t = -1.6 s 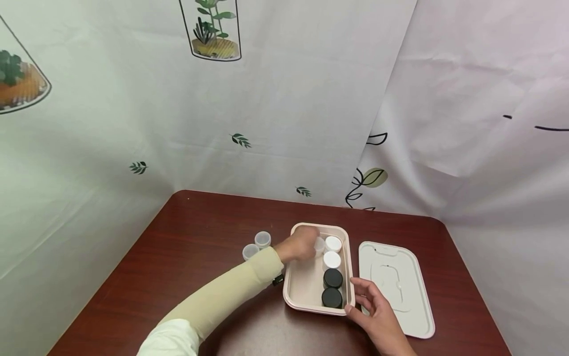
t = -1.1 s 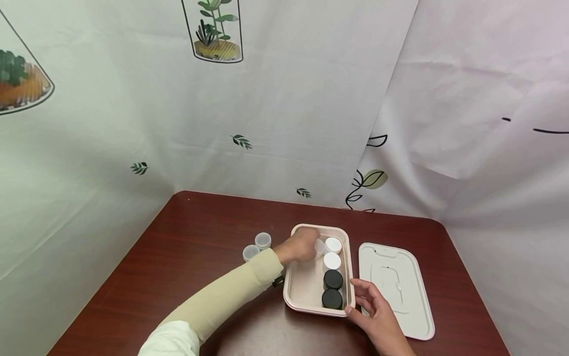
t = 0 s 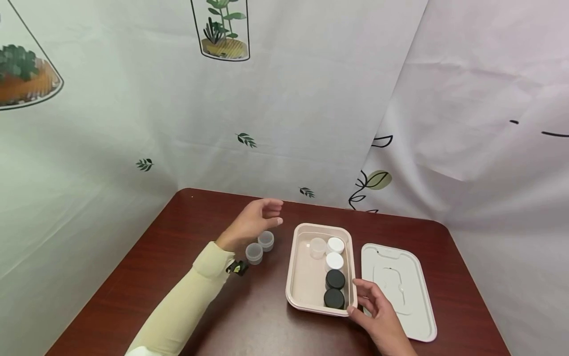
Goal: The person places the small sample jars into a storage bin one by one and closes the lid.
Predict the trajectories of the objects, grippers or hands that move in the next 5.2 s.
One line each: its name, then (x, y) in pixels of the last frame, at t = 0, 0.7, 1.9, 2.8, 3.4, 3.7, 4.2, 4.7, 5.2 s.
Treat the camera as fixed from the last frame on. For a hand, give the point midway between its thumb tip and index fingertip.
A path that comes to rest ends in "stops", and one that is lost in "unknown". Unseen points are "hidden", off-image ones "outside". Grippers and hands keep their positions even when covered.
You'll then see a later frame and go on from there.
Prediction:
small clear plastic jar: (254, 254) (254, 254) (255, 253) (264, 240) (293, 239) (303, 241) (315, 252) (318, 259) (321, 262)
left hand: (279, 214) (244, 237) (250, 255) (260, 242) (290, 241) (301, 242) (313, 253) (315, 261) (312, 267)

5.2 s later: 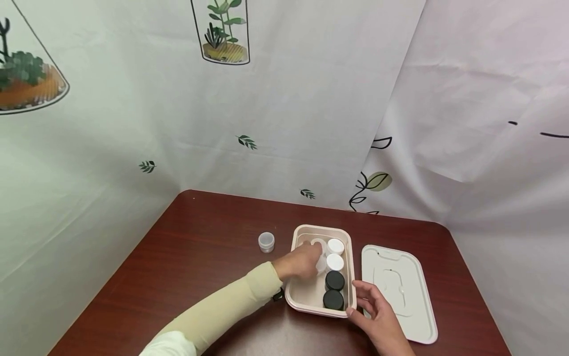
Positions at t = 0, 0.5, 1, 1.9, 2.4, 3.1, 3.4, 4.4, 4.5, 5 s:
small clear plastic jar: (266, 242) (266, 242) (266, 242) (266, 242) (263, 243) (263, 237) (269, 232) (307, 256) (309, 260) (312, 272)
left hand: (312, 268) (315, 267) (311, 250) (267, 231) (262, 243) (262, 239) (268, 234) (307, 260) (310, 265) (311, 278)

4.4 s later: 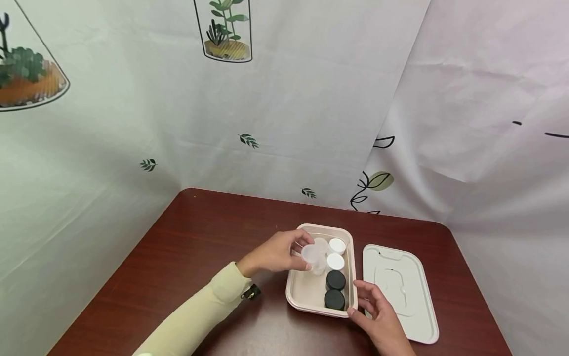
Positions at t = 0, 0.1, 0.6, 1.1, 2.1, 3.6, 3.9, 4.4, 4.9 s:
small clear plastic jar: (311, 256) (313, 260) (316, 272) (318, 279) (318, 282) hidden hidden hidden (313, 282)
left hand: (308, 260) (311, 265) (312, 278) (314, 287) (313, 287) (330, 272) (341, 275) (362, 280) (382, 291)
right hand: (346, 298) (347, 298) (346, 299) (346, 298) (345, 299) (348, 298) (358, 297) (378, 297) (402, 302)

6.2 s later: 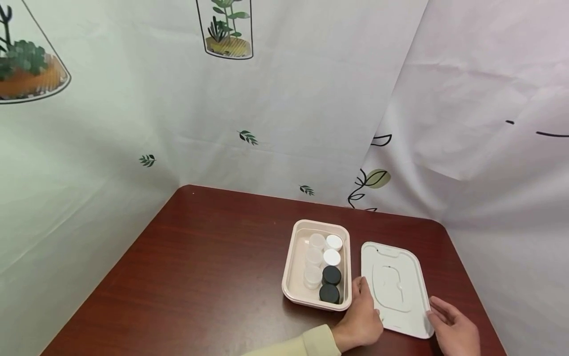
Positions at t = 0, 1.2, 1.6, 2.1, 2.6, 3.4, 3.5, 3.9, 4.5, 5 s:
white storage bin lid: (396, 288) (424, 294) (430, 285) (393, 249) (364, 231) (336, 217) (333, 214) (333, 208) (334, 208) (331, 218)
left hand: (370, 298) (386, 297) (387, 283) (350, 253) (322, 238) (293, 225) (293, 222) (293, 216) (293, 207) (290, 209)
right hand: (432, 313) (464, 316) (471, 300) (432, 264) (403, 234) (373, 211) (370, 210) (369, 208) (370, 215) (367, 229)

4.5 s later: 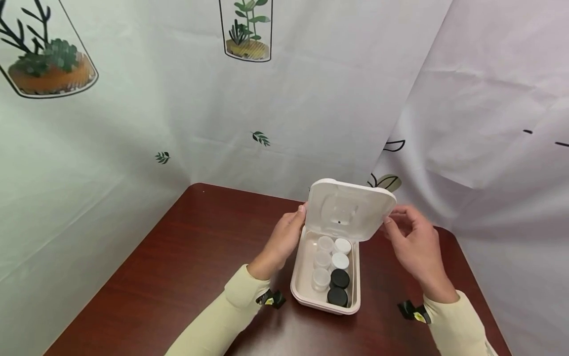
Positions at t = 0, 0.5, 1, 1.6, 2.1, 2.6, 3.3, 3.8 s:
white storage bin lid: (348, 210) (344, 219) (344, 228) (339, 241) (335, 251) (330, 262) stops
left hand: (306, 207) (303, 209) (302, 215) (303, 225) (306, 234) (303, 247) stops
right hand: (383, 218) (379, 232) (379, 241) (373, 236) (355, 253) (346, 266) (342, 269) unknown

